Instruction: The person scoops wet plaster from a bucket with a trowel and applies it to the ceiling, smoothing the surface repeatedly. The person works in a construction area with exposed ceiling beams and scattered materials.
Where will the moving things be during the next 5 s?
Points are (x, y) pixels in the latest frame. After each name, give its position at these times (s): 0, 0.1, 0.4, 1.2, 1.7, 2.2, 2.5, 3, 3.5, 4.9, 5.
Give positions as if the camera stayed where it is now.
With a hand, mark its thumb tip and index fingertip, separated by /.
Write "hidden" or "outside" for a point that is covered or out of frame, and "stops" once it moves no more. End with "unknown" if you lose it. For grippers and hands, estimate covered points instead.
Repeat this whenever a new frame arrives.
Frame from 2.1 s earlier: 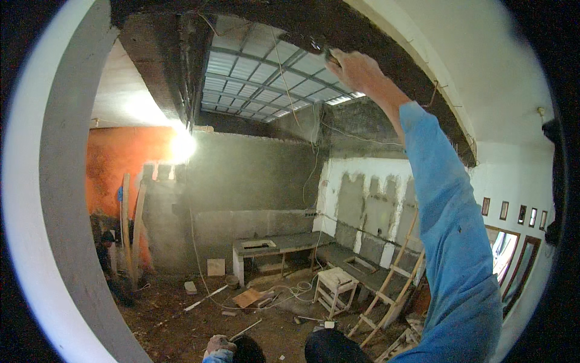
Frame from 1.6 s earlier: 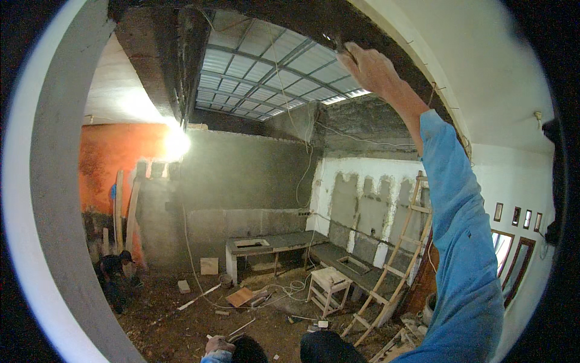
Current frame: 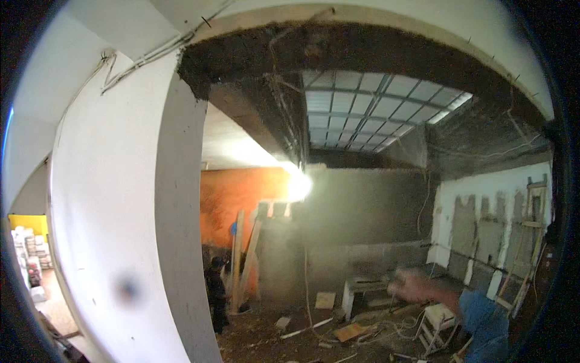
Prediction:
metal trowel with wooden handle: (376, 279) (358, 342) (309, 360) outside outside hidden hidden hidden hidden (318, 306) (320, 282)
left hand: outside outside (279, 361)/(274, 360) outside outside outside outside outside (272, 358)/(266, 358) outside/(260, 362) outside
right hand: (396, 272)/(398, 258) (373, 347)/(375, 338) outside/(328, 361) outside outside outside outside outside outside (357, 311)/(348, 298) (359, 287)/(352, 273)

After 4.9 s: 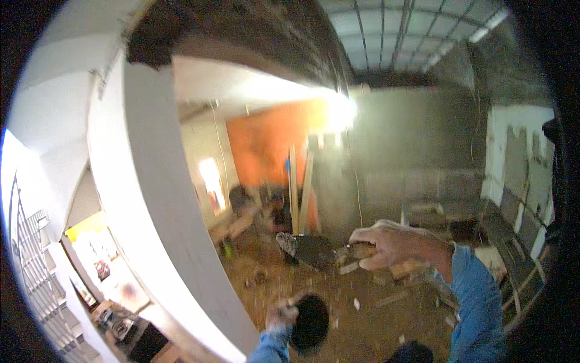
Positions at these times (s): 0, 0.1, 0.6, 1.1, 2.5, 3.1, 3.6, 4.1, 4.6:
metal trowel with wooden handle: (322, 253) (318, 227) (301, 126) (326, 96) outside outside outside outside (332, 20)
black plaster bucket: (307, 323) (312, 320) (330, 315) (324, 318) (332, 321) (332, 323) (335, 324) stops
left hand: (293, 309)/(289, 306) (300, 310)/(295, 308) (314, 309)/(309, 304) (312, 312)/(309, 311) (319, 317)/(317, 315) (319, 316)/(316, 313) (320, 317)/(321, 314) stops
right hand: (365, 264)/(360, 246) (365, 235)/(360, 217) (360, 102)/(347, 95) (377, 102)/(385, 99) (344, 14)/(355, 6) (348, 11)/(359, 3) (345, 7)/outside (353, 8)/outside (357, 28)/(358, 11)

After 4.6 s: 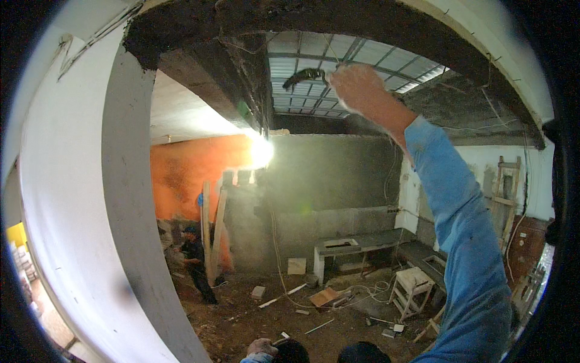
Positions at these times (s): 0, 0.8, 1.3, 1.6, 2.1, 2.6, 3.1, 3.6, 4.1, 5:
metal trowel with wooden handle: (313, 74) (325, 48) (353, 26) (324, 32) (327, 39) (341, 20) (295, 31) (333, 149) (302, 332) (298, 358)
black plaster bucket: (290, 352) (291, 349) (292, 348) (292, 349) (295, 349) (294, 343) (294, 346) (293, 341) (280, 341) (285, 344)
left hand: (273, 346)/(272, 342) (276, 347)/(273, 343) (277, 346)/(275, 343) (279, 345)/(276, 342) (282, 347)/(279, 343) (282, 345)/(279, 342) (281, 345)/(280, 342) (275, 338)/(275, 335) (254, 336)/(248, 336) (267, 338)/(260, 339)
right hand: (332, 87)/(336, 73) (336, 69)/(345, 60) (363, 54)/(371, 38) (343, 60)/(350, 46) (340, 61)/(348, 48) (352, 42)/(360, 31) (309, 54)/(317, 42) (343, 167)/(351, 155) (321, 333)/(322, 330) (315, 359)/(319, 354)

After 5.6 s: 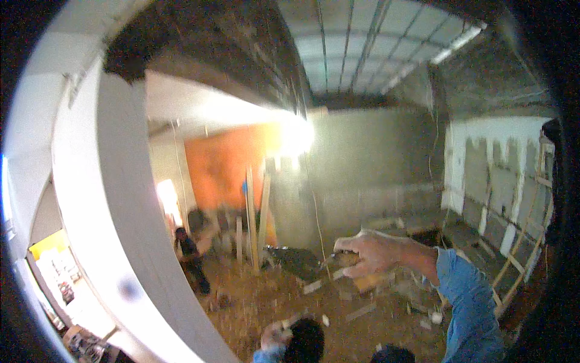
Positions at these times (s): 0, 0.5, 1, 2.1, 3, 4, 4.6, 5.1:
metal trowel with wooden handle: (308, 263) (282, 165) (311, 98) outside (362, 207) (309, 332) (311, 331) (297, 217)
black plaster bucket: (303, 340) (269, 324) (320, 331) hidden (307, 346) (302, 333) (291, 333) (316, 340)
left hand: (291, 331)/(292, 328) (307, 334)/(303, 327) (306, 335)/(304, 331) (311, 336)/(310, 333) (288, 323)/(287, 326) (279, 327)/(274, 328) (271, 326)/(264, 326) (300, 337)/(300, 335)
right hand: (349, 272)/(339, 254) (338, 138)/(325, 118) (357, 108)/(363, 106) (356, 9)/(376, 5) (380, 233)/(385, 219) (322, 338)/(321, 335) (342, 333)/(342, 328) (346, 217)/(337, 199)

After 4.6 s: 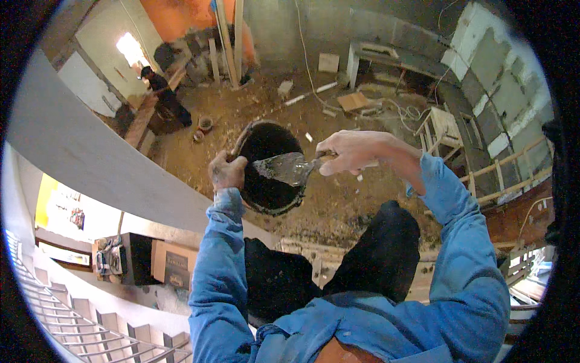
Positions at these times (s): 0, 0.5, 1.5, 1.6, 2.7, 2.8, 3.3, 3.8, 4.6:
metal trowel with wooden handle: (292, 169) outside hidden hidden hidden hidden hidden hidden hidden
black plaster bucket: (268, 167) (300, 171) (308, 162) (310, 161) hidden hidden hidden hidden hidden
left hand: (243, 159)/(235, 159) (281, 167)/(281, 164) (291, 165)/(290, 160) (293, 165)/(292, 159) (298, 167)/(298, 161) stops
right hand: (332, 177)/(332, 166) outside unknown

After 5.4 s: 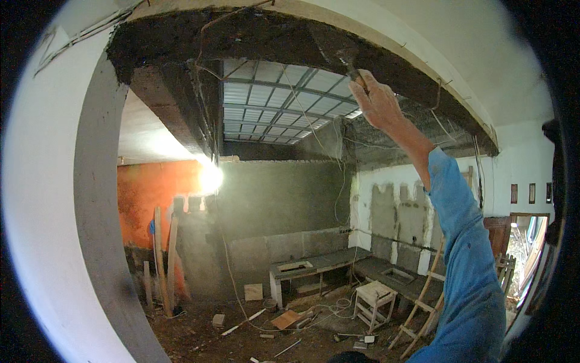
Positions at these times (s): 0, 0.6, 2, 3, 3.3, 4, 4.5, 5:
metal trowel with wooden handle: (342, 56) (301, 168) outside (270, 295) (270, 225) (284, 123) (278, 52) (281, 59)
black plaster bucket: hidden (285, 362) outside outside (275, 362) outside outside outside
left hand: outside outside/(266, 361) outside outside (260, 360)/(255, 359) outside outside outside
right hand: (349, 83)/(356, 74) (315, 191)/(321, 183) outside (313, 294)/(297, 280) (314, 218)/(296, 206) (312, 122)/(314, 133) (293, 86)/(298, 63) (293, 88)/(299, 69)

